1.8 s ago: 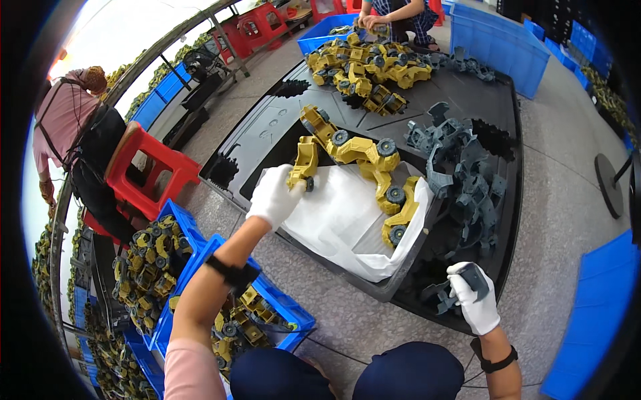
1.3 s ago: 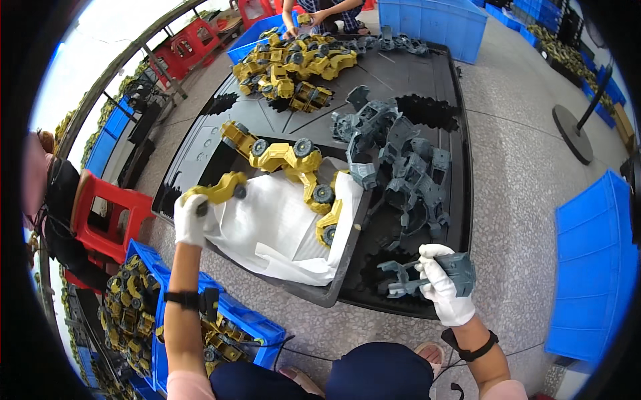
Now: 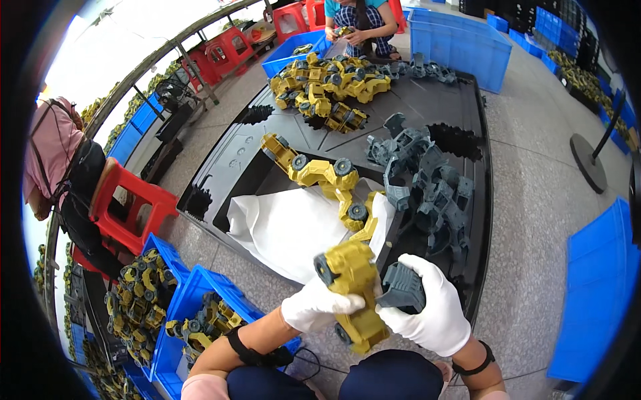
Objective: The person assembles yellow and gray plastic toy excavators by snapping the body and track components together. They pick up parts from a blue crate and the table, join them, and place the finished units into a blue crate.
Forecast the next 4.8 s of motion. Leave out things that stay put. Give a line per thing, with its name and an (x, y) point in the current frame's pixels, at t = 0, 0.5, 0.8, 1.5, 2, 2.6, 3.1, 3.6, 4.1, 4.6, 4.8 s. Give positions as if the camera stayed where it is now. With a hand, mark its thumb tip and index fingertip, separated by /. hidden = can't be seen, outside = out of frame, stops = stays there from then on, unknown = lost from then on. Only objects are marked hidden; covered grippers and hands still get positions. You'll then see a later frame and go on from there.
yellow toy excavator body: (353, 295) (343, 273) (371, 306) (358, 276) (362, 281) (370, 282) (359, 268) (181, 287) hidden hidden hidden
gray plastic excavator part: (403, 288) (397, 307) (426, 257) (397, 288) (393, 303) (395, 293) (381, 278) (180, 275) hidden hidden hidden
gray plastic excavator part: hidden hidden hidden hidden hidden hidden hidden (419, 294) (419, 294) (417, 309) (418, 312)
left hand: (361, 308)/(368, 251) (378, 305)/(358, 236) (367, 278)/(386, 253) (380, 302)/(373, 249) (379, 298)/(359, 239) (390, 330)/(363, 241) (382, 305)/(360, 234) (159, 262)/(179, 263) (152, 341)/(133, 329) (352, 233)/(345, 226) (381, 237)/(357, 227)
right hand: (384, 304)/(406, 262) (395, 298)/(374, 280) (401, 291)/(402, 242) (371, 307)/(408, 247) (364, 321)/(404, 257) (375, 318)/(403, 251) (365, 287)/(384, 232) (463, 267)/(462, 263) (420, 308)/(415, 299) (429, 311)/(423, 303) (431, 315)/(423, 306)

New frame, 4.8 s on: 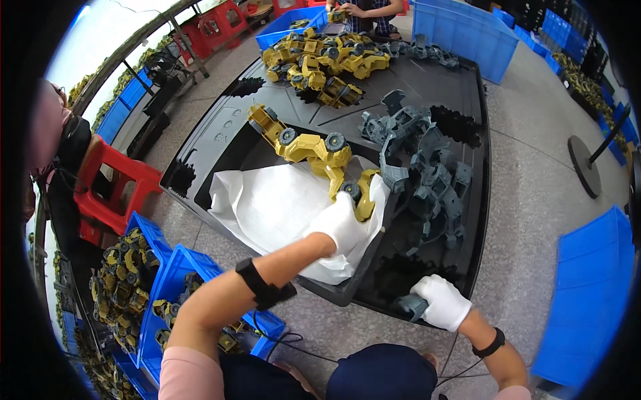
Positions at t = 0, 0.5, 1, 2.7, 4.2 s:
yellow toy excavator body: (365, 200) (338, 196) (389, 259) (373, 270) (441, 290)
gray plastic excavator part: (412, 305) (439, 288) (446, 248) (422, 283) (457, 290)
left hand: (372, 220)/(347, 207) (332, 238)/(320, 207) (379, 286)/(366, 241) (384, 295)/(377, 230) (410, 306)/(387, 229)
right hand: (422, 305)/(414, 295) (418, 288)/(430, 273) (412, 239)/(423, 224) (397, 287)/(423, 265) (413, 287)/(426, 240)

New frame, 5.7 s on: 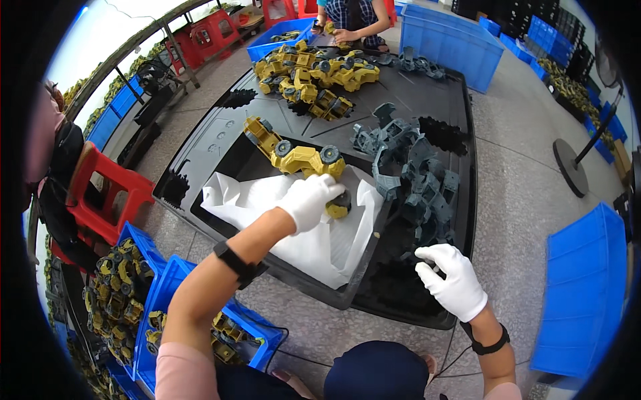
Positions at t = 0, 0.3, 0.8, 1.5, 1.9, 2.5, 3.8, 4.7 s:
yellow toy excavator body: (329, 196) (333, 199) (326, 221) (371, 235) (335, 222) (335, 226) (356, 264) (372, 261)
gray plastic excavator part: (386, 173) (386, 173) (386, 173) (386, 173) (386, 173) (388, 168) (411, 299) (406, 284)
left hand: (317, 205)/(336, 192) (323, 211)/(335, 201) (334, 218)/(307, 205) (373, 255)/(362, 210) (322, 217)/(334, 185) (332, 220)/(346, 208) (369, 267)/(385, 247) (379, 276)/(381, 235)
right hand: (422, 269)/(422, 256) (430, 273)/(430, 261) (415, 282)/(415, 269) (353, 276)/(369, 229) (380, 260)/(385, 235) (376, 187)/(389, 166) (416, 282)/(407, 260) (379, 307)/(422, 244)

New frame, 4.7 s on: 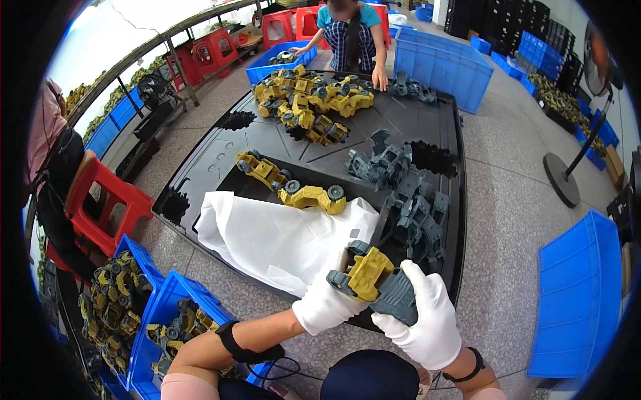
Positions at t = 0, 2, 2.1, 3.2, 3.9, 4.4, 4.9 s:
yellow toy excavator body: (365, 277) (127, 298) (129, 288) hidden hidden hidden hidden
yellow toy excavator body: (312, 197) (312, 197) (312, 197) (312, 209) (333, 226) (332, 252) (363, 291)
gray plastic excavator part: hidden hidden hidden (408, 311) (403, 282) (398, 275) (425, 260)
left hand: (372, 292)/(372, 253) (132, 327)/(123, 297) (137, 318)/(130, 290) (314, 218)/(313, 201) (353, 236)/(341, 212) (340, 249)/(357, 221) (370, 275)/(388, 240)
right hand: (372, 319)/(410, 260) (425, 272)/(421, 261) (422, 272)/(419, 262) (418, 319)/(420, 316) (388, 301)/(395, 277) (379, 290)/(388, 266) (418, 279)/(406, 251)

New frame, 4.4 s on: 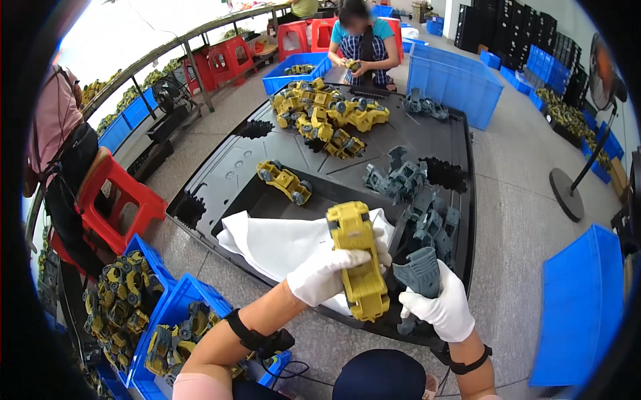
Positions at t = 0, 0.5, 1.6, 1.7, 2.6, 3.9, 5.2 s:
yellow toy excavator body: (358, 260) (385, 297) (390, 278) (390, 279) (401, 285) (153, 331) hidden
gray plastic excavator part: (418, 282) (440, 269) (418, 297) (417, 298) (427, 304) hidden hidden
gray plastic excavator part: hidden hidden hidden hidden hidden (448, 256) (445, 290)
left hand: (367, 257)/(380, 232) (393, 281)/(409, 250) (390, 314)/(395, 245) (392, 311)/(396, 244) (401, 313)/(401, 255) (160, 331)/(141, 315) (272, 190)/(277, 180)
right hand: (400, 296)/(408, 274) (434, 287)/(423, 261) (399, 313)/(409, 297) (399, 315)/(407, 301) (414, 317)/(409, 297) (447, 260)/(456, 241) (442, 305)/(453, 284)

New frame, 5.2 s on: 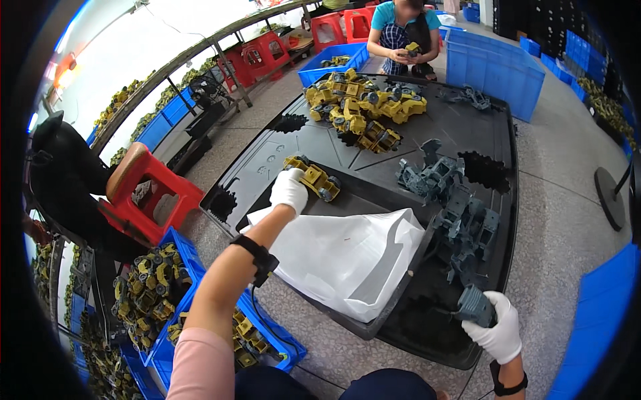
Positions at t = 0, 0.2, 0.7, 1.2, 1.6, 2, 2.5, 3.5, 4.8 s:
yellow toy excavator body: (312, 178) (313, 177) (292, 173) (332, 264) (358, 281) (378, 328) (360, 299) (359, 304) (341, 286)
gray plastic excavator part: (471, 307) (467, 325) (454, 330) (418, 306) (418, 318) (419, 280) (408, 314) (389, 331) (367, 278)
left hand: (300, 187)/(306, 176) (312, 186)/(322, 177) (292, 194)/(286, 177) (324, 280)/(356, 228) (379, 302)/(374, 256) (383, 330)/(399, 310) (371, 328)/(379, 283) (366, 301)/(366, 280) (329, 269)/(364, 255)
right hand: (464, 324)/(480, 302) (460, 341)/(476, 319) (446, 348)/(463, 323) (409, 324)/(427, 298) (433, 294)/(414, 286) (398, 303)/(408, 277) (383, 335)/(409, 301) (363, 352)/(401, 298) (365, 292)/(389, 238)

